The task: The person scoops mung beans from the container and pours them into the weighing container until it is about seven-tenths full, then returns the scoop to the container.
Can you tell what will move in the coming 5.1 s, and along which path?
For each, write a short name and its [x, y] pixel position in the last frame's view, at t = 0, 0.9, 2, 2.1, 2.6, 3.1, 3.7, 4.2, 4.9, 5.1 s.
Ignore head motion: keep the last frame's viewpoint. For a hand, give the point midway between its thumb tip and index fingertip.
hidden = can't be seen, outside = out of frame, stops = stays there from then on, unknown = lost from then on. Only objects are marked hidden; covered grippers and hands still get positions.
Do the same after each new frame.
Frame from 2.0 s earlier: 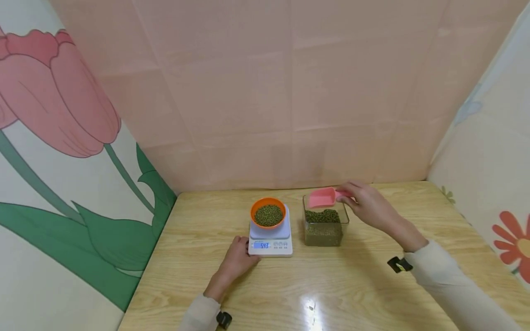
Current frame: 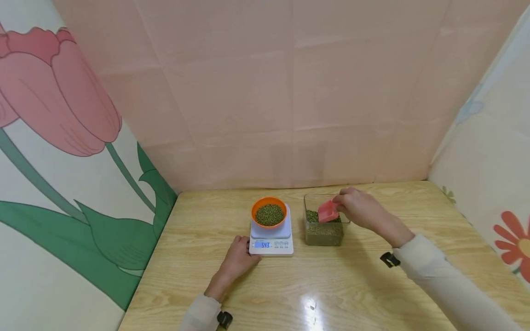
pink plastic scoop: [330, 211] [326, 211] [321, 212] stops
right hand: [345, 208] [340, 210] [335, 211] [335, 210] [333, 213] [331, 213] [331, 212] [331, 212] [332, 209] [333, 207]

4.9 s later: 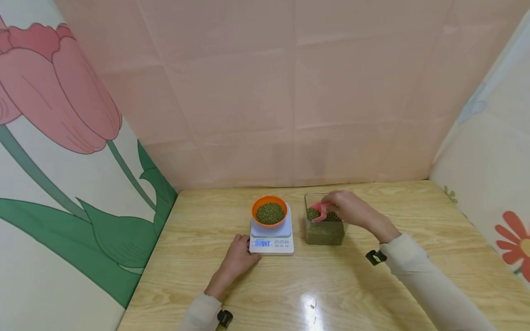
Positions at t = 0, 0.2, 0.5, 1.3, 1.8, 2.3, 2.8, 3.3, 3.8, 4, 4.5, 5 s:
pink plastic scoop: [320, 211] [321, 210] [322, 210] [323, 209] [324, 207] [325, 206] [326, 204] [328, 202] [328, 200] [327, 199] [318, 194] [309, 193]
right hand: [333, 208] [334, 206] [336, 206] [341, 205] [343, 204] [346, 203] [348, 200] [350, 200] [351, 198] [350, 196] [340, 193] [330, 192]

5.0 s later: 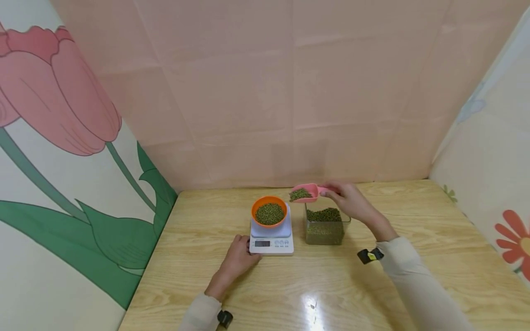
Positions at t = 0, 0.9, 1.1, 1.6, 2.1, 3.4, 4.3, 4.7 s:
pink plastic scoop: [308, 193] [296, 195] [294, 195] [292, 198] [291, 198] stops
right hand: [329, 192] [316, 193] [315, 193] [312, 195] [310, 195] [306, 197] stops

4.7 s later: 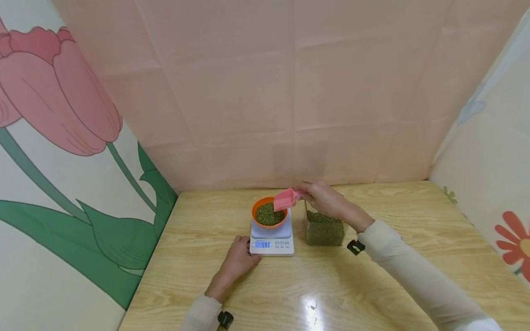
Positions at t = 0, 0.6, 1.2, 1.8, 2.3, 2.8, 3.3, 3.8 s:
pink plastic scoop: [287, 199] [288, 198] [293, 198] [303, 194] [314, 195] [326, 197] [336, 205] [333, 212]
right hand: [305, 195] [305, 196] [311, 194] [323, 191] [335, 193] [346, 195] [352, 202] [345, 209]

